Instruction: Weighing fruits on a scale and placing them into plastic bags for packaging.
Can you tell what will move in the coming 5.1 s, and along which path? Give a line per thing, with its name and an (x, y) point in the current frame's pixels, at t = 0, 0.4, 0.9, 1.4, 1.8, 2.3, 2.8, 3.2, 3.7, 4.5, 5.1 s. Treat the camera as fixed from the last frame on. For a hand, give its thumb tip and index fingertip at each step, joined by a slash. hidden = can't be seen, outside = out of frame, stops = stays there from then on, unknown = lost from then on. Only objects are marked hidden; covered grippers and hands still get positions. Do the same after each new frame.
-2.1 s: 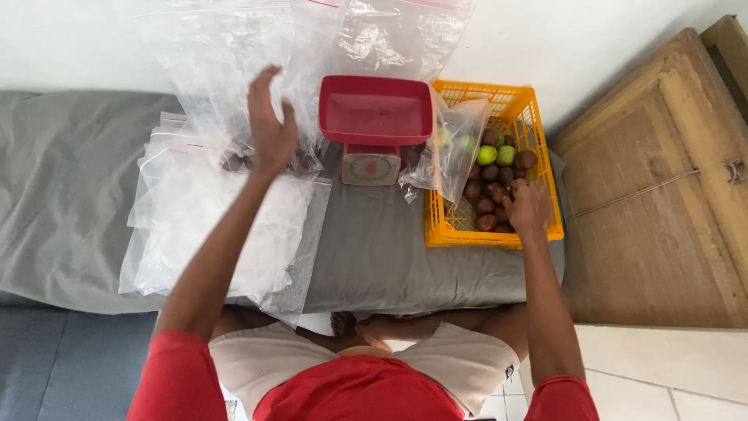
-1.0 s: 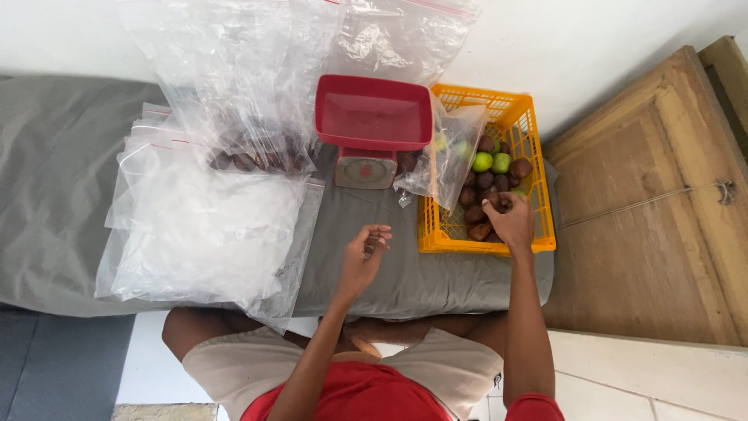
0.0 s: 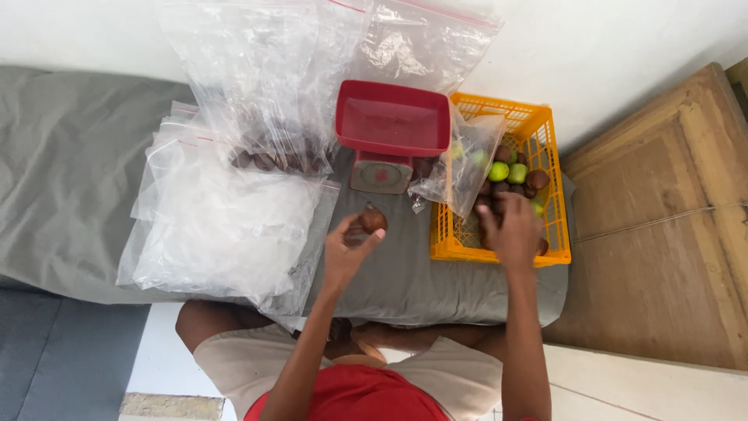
round brown salak fruit: (373, 220) (339, 131) (362, 104) (368, 108) stops
pointed brown salak fruit: hidden hidden hidden hidden hidden hidden (456, 221) (457, 219) (457, 221) (487, 204) (477, 200)
left hand: (384, 232)/(367, 217) (348, 150)/(331, 120) (349, 113)/(354, 93) (353, 107)/(359, 99) (361, 109)/(372, 87) (409, 225)/(412, 218) (401, 249)/(405, 242) (416, 253)/(421, 246) (415, 253)/(420, 246) (418, 244)/(424, 230) (472, 220)/(465, 193)
right hand: (481, 207)/(500, 196) (489, 212)/(508, 201) (496, 211)/(506, 206) (494, 211)/(504, 207) (496, 218)/(500, 209) (466, 228)/(467, 230) (447, 235)/(450, 219) (437, 229)/(445, 213) (443, 230)/(451, 236) (476, 206)/(498, 204) (479, 207)/(490, 195)

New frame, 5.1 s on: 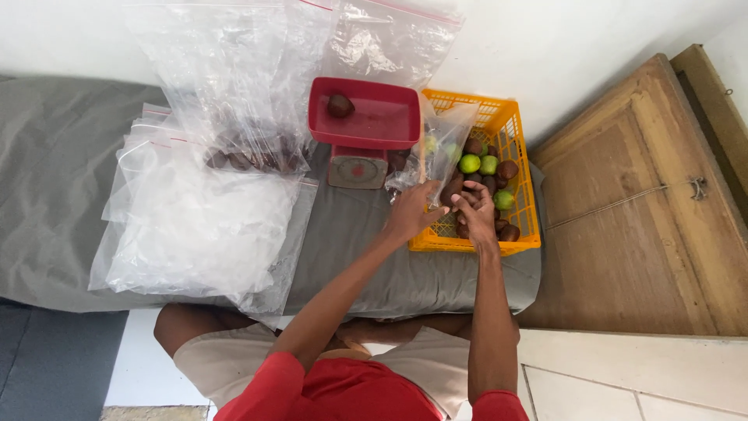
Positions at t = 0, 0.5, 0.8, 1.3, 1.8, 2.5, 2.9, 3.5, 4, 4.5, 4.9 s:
pointed brown salak fruit: (452, 189) (447, 192) (461, 192) (401, 91) (385, 110) stops
brown salak fruit: (510, 233) (510, 233) (510, 233) (510, 233) (510, 233) (510, 233) hidden hidden hidden (446, 190) (425, 168)
left hand: (448, 208)/(440, 183) (452, 207)/(439, 189) (456, 205)/(452, 196) (399, 111)/(385, 90) (368, 124)/(373, 104) (353, 122)/(374, 99) (372, 103)/(385, 82) (411, 145)/(418, 126) (418, 159)/(423, 141) (443, 209)/(445, 171) (425, 184)/(430, 157)
right hand: (454, 196)/(465, 185) (451, 201)/(459, 186) (507, 188)/(492, 175) (479, 189)/(476, 178) (475, 189)/(466, 183) (471, 190)/(463, 192) (487, 209)/(488, 206) (507, 230)/(512, 235) (501, 213)/(512, 206) (447, 197)/(458, 193) (446, 187)/(444, 187)

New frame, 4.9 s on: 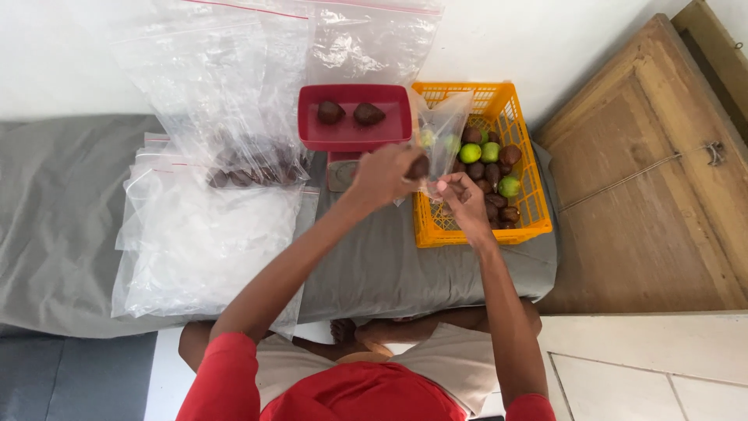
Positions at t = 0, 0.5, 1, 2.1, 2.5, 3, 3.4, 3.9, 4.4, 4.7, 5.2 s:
brown salak fruit: (417, 167) (330, 119) (336, 128) (331, 133) stops
reddish-brown salak fruit: (475, 220) (475, 220) hidden (481, 192) (475, 190) (473, 171) (378, 118) (370, 129) stops
left hand: (419, 183)/(421, 155) (328, 134)/(327, 109) (334, 135)/(330, 123) (453, 185)/(451, 167) (476, 198)/(471, 174) (478, 179)/(464, 164) (380, 133)/(369, 112) (359, 136)/(365, 116) (350, 101)/(351, 88) (281, 240)/(266, 214) (245, 267)/(243, 265)
right hand: (441, 184)/(440, 183) (496, 211)/(503, 204) (459, 219)/(486, 217) (467, 196)/(500, 174) (465, 201)/(501, 171) (451, 202)/(511, 161) (454, 204)/(506, 164) (457, 200)/(496, 168) (463, 195)/(497, 169) (470, 192)/(498, 170) (468, 192)/(486, 177)

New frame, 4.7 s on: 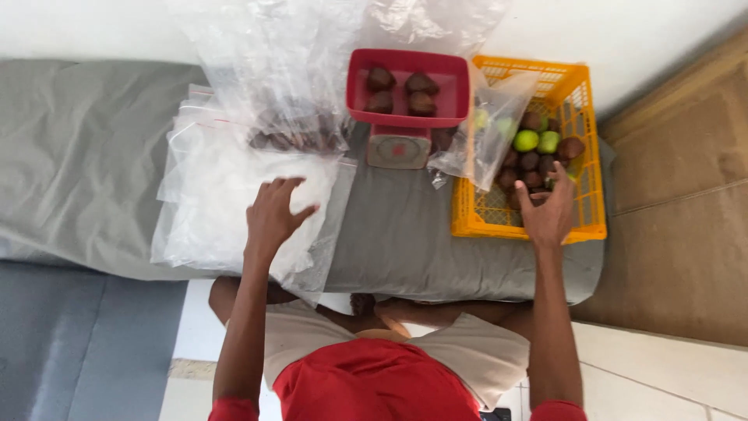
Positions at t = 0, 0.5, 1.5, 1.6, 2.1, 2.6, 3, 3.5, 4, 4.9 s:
empty clear zip bag: (267, 220) (267, 220) (267, 220) (267, 220) (274, 221) (319, 230) (345, 236) (353, 199) (381, 206) (400, 222)
left hand: (315, 210)/(303, 181) (276, 231)/(275, 229) (308, 147)/(306, 149) (311, 147)/(309, 150) (308, 141)/(300, 146) (310, 150)/(304, 148) (306, 191)/(307, 174) (314, 168)/(310, 163) (394, 235)/(390, 221) (364, 207)/(369, 192)
right hand: (521, 183)/(558, 163) (521, 183)/(545, 170) (299, 239)/(303, 215) (293, 243)/(305, 220) (310, 252)/(311, 244) (386, 271)/(388, 272) (430, 269)/(423, 257) (422, 244)/(429, 229) (427, 215)/(422, 214) (431, 234)/(440, 240)

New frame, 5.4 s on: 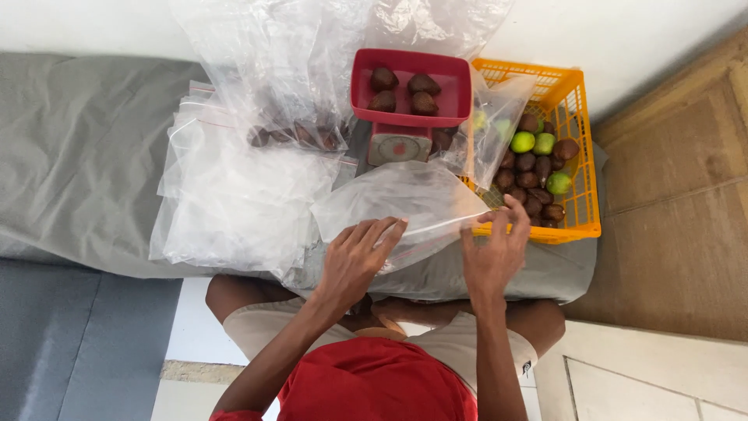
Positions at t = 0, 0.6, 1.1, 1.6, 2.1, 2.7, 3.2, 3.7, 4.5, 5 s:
empty clear zip bag: (400, 212) (388, 212) (405, 201) (393, 202) (397, 215) (395, 234) (398, 239) (399, 223) (400, 199) (400, 204)
left hand: (385, 238)/(403, 223) (341, 226)/(320, 198) (337, 206)/(326, 192) (339, 209)/(339, 196) (325, 208)/(338, 201) (318, 217)/(326, 218) (315, 222)/(306, 236) (315, 225)/(317, 223) (320, 216)/(309, 201) (341, 213)/(338, 202)
right hand: (467, 224)/(483, 224) (444, 235)/(455, 216) (477, 220)/(488, 203) (457, 232)/(463, 210) (474, 225)/(467, 214) (474, 234)/(467, 237) (491, 245)/(488, 258) (458, 254)/(464, 225) (471, 217)/(502, 206) (466, 220)/(470, 205)

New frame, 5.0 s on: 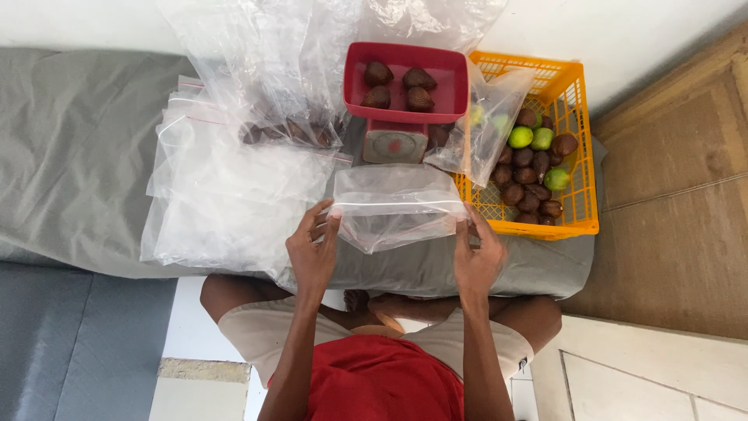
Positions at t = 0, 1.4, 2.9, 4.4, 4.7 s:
empty clear zip bag: (395, 206) (399, 243) (390, 210) (396, 251) (387, 222)
left hand: (335, 214)/(332, 203) (316, 218)/(322, 221) (331, 218)/(337, 211) (318, 229)/(321, 235) (331, 243)/(320, 232)
right hand: (463, 219)/(467, 204) (488, 236)/(478, 236) (456, 222)/(457, 214) (484, 251)/(481, 252) (443, 252)/(458, 239)

